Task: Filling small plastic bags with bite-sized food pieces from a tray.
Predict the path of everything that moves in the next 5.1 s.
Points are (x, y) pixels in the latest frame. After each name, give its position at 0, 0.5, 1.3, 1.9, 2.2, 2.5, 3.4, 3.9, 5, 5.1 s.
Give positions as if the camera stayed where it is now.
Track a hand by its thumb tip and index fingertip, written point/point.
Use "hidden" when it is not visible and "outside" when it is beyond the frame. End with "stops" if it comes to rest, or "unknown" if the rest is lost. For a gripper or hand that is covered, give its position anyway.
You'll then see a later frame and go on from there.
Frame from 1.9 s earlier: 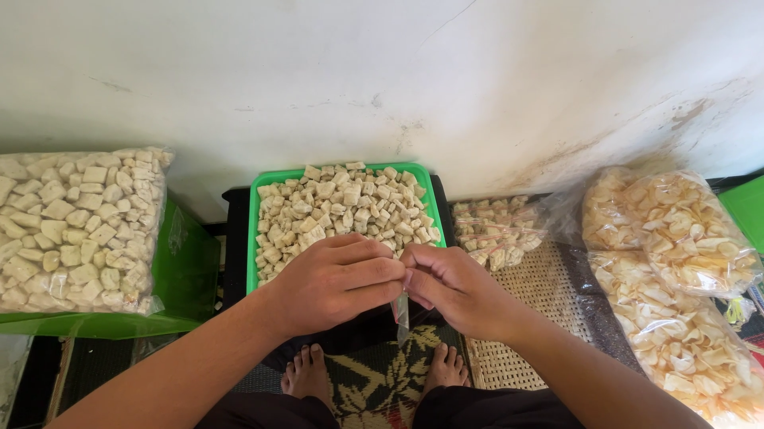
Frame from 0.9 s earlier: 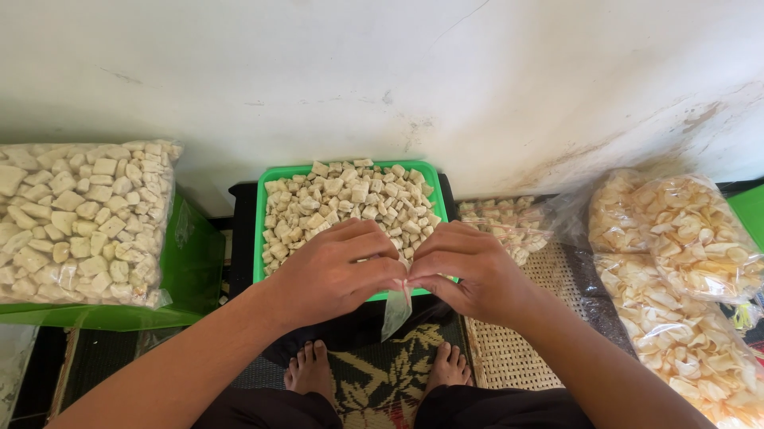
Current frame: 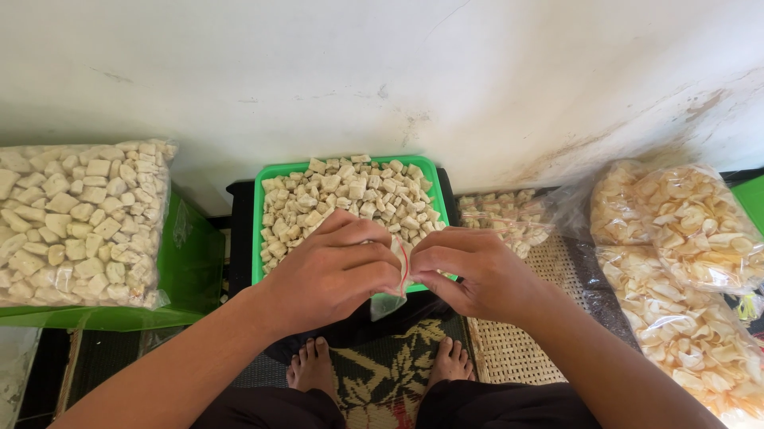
small clear zip bag: (392, 286) (395, 261) (395, 231) (396, 250) (396, 248) (395, 243) (378, 256) (381, 267) (345, 215) (347, 218)
left hand: (406, 286)/(388, 285) (395, 240)/(390, 209) (403, 247)/(396, 241) (394, 242)/(398, 242) (390, 240)/(391, 241) (382, 245)/(382, 232) (404, 287)/(401, 255) (407, 314)/(406, 242) (371, 226)/(355, 195) (372, 232)/(356, 198)
right hand: (415, 269)/(409, 275) (413, 259)/(411, 267) (402, 247)/(399, 238) (400, 246)/(401, 241) (407, 246)/(411, 240) (409, 244)/(422, 241) (386, 278)/(383, 272) (406, 314)/(393, 303) (395, 232)/(378, 230) (387, 258)/(379, 260)

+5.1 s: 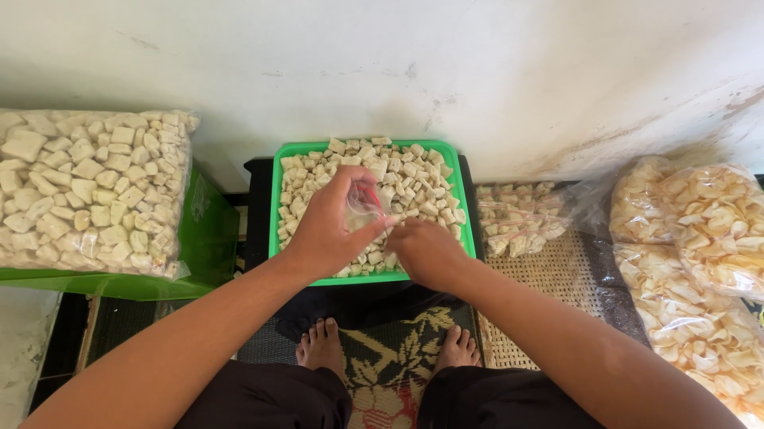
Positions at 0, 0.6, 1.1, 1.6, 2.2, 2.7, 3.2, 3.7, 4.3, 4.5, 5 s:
small clear zip bag: (364, 206) (378, 215) (390, 224) (384, 218) (377, 217) (376, 218) (385, 223) (382, 218) (374, 219) (379, 229) (389, 233)
beige food piece: hidden hidden hidden hidden hidden hidden hidden (389, 211) (367, 212) (372, 215) hidden
left hand: (390, 221)/(374, 186) (397, 230)/(382, 191) (403, 238)/(395, 199) (408, 230)/(391, 197) (396, 232)/(376, 186) (396, 235)/(377, 186) (406, 243)/(387, 181) (405, 235)/(386, 180) (403, 229)/(378, 179) (391, 223)/(389, 183) (387, 203)/(406, 201)
right hand: (401, 249)/(392, 250) (411, 219)/(404, 214) (401, 215)/(402, 209) (393, 230)/(390, 239) (419, 238)/(408, 221) (413, 237)/(410, 227) (409, 239)/(405, 235) (390, 219)/(399, 210) (390, 222)/(383, 213) (392, 211)/(389, 211) (382, 245)/(373, 238)

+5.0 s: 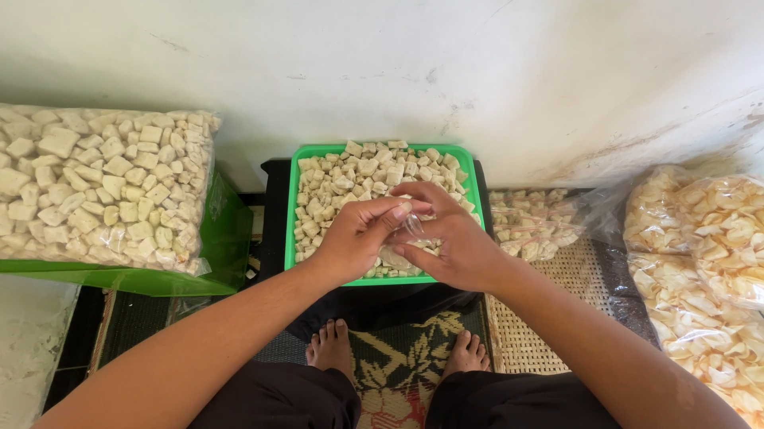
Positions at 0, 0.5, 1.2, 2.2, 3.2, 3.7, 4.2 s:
small clear zip bag: (403, 236) (404, 236) (390, 257) (379, 245) (382, 262) stops
left hand: (403, 206)/(421, 204) (403, 207)/(421, 205) (392, 221)/(422, 233) (350, 193)/(421, 227) (375, 202)/(412, 258) (375, 201)/(423, 243) (387, 202)/(413, 256)
right hand: (397, 248)/(388, 240) (396, 248)/(390, 234) (394, 258)/(382, 258) (398, 267)/(406, 262) (403, 244)/(401, 246) (405, 267)/(397, 269) (393, 275)/(379, 272)

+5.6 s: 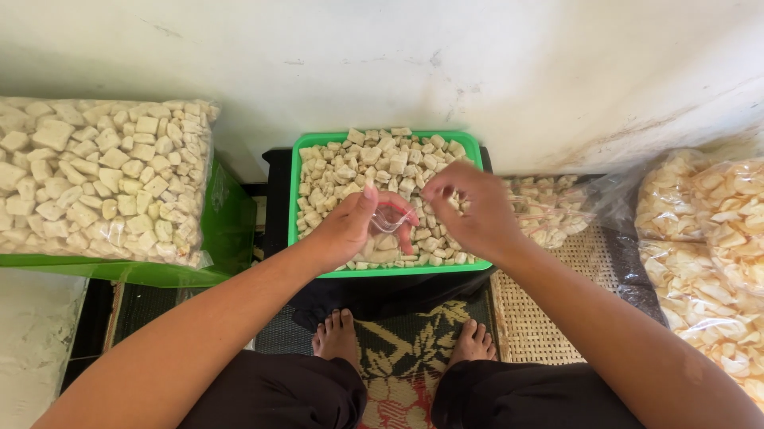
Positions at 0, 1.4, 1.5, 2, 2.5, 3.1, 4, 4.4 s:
small clear zip bag: (384, 232) (387, 250) (382, 257) (388, 246) (389, 244) (392, 250) (398, 240) (387, 250)
left hand: (377, 181)/(414, 223) (384, 198)/(407, 243) (391, 194)/(417, 240) (387, 194)/(413, 246) (384, 195)/(412, 241) (403, 202)/(417, 246) (365, 178)/(431, 212) (375, 187)/(418, 230)
right hand: (433, 202)/(429, 204) (400, 252)/(404, 249) (396, 256)/(406, 254) (398, 238)/(404, 238) (443, 253)/(438, 250) (417, 229)/(412, 229) (400, 229)/(397, 225) (418, 219)/(403, 211)

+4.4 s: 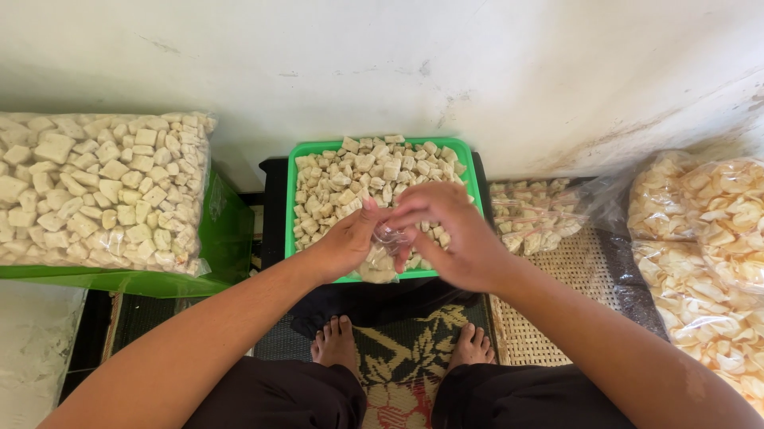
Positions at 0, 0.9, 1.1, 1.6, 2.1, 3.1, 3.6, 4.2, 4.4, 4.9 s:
small clear zip bag: (383, 254) (378, 246) (380, 244) (384, 256) (383, 259) (380, 245) (374, 241) (384, 246) stops
left hand: (370, 191)/(414, 233) (363, 195)/(409, 234) (364, 193)/(406, 236) (392, 203)/(413, 257) (401, 204)/(411, 258) (361, 186)/(410, 233) (354, 182)/(405, 226) (378, 186)/(403, 219) (382, 181)/(398, 214) (369, 180)/(393, 212)
right hand: (413, 222)/(398, 214) (423, 250)/(419, 240) (422, 223)/(418, 222) (402, 239)/(404, 238) (399, 252)/(399, 237) (418, 199)/(412, 201) (411, 254)/(405, 249) (400, 225)/(402, 219) (387, 229)/(388, 232) (424, 232)/(382, 218)

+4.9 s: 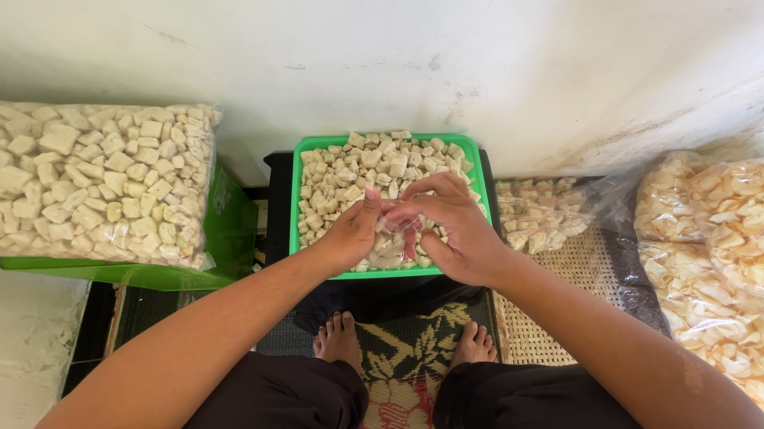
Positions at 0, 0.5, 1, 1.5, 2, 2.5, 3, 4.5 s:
small clear zip bag: (388, 245) (391, 252) (400, 232) (405, 226) (410, 222) (408, 232) (404, 218) (601, 275)
left hand: (378, 178)/(399, 211) (375, 180)/(420, 221) (397, 200)/(405, 211) (400, 205)/(395, 208) (393, 200)/(394, 200) (403, 213)/(397, 211) (395, 203)/(390, 202) (367, 298)/(374, 282)
right hand: (432, 232)/(390, 217) (398, 230)/(394, 227) (414, 213)/(418, 201) (421, 208)/(424, 209) (430, 209)/(431, 207) (417, 219)/(422, 218) (430, 208)/(428, 206) (616, 270)/(608, 263)

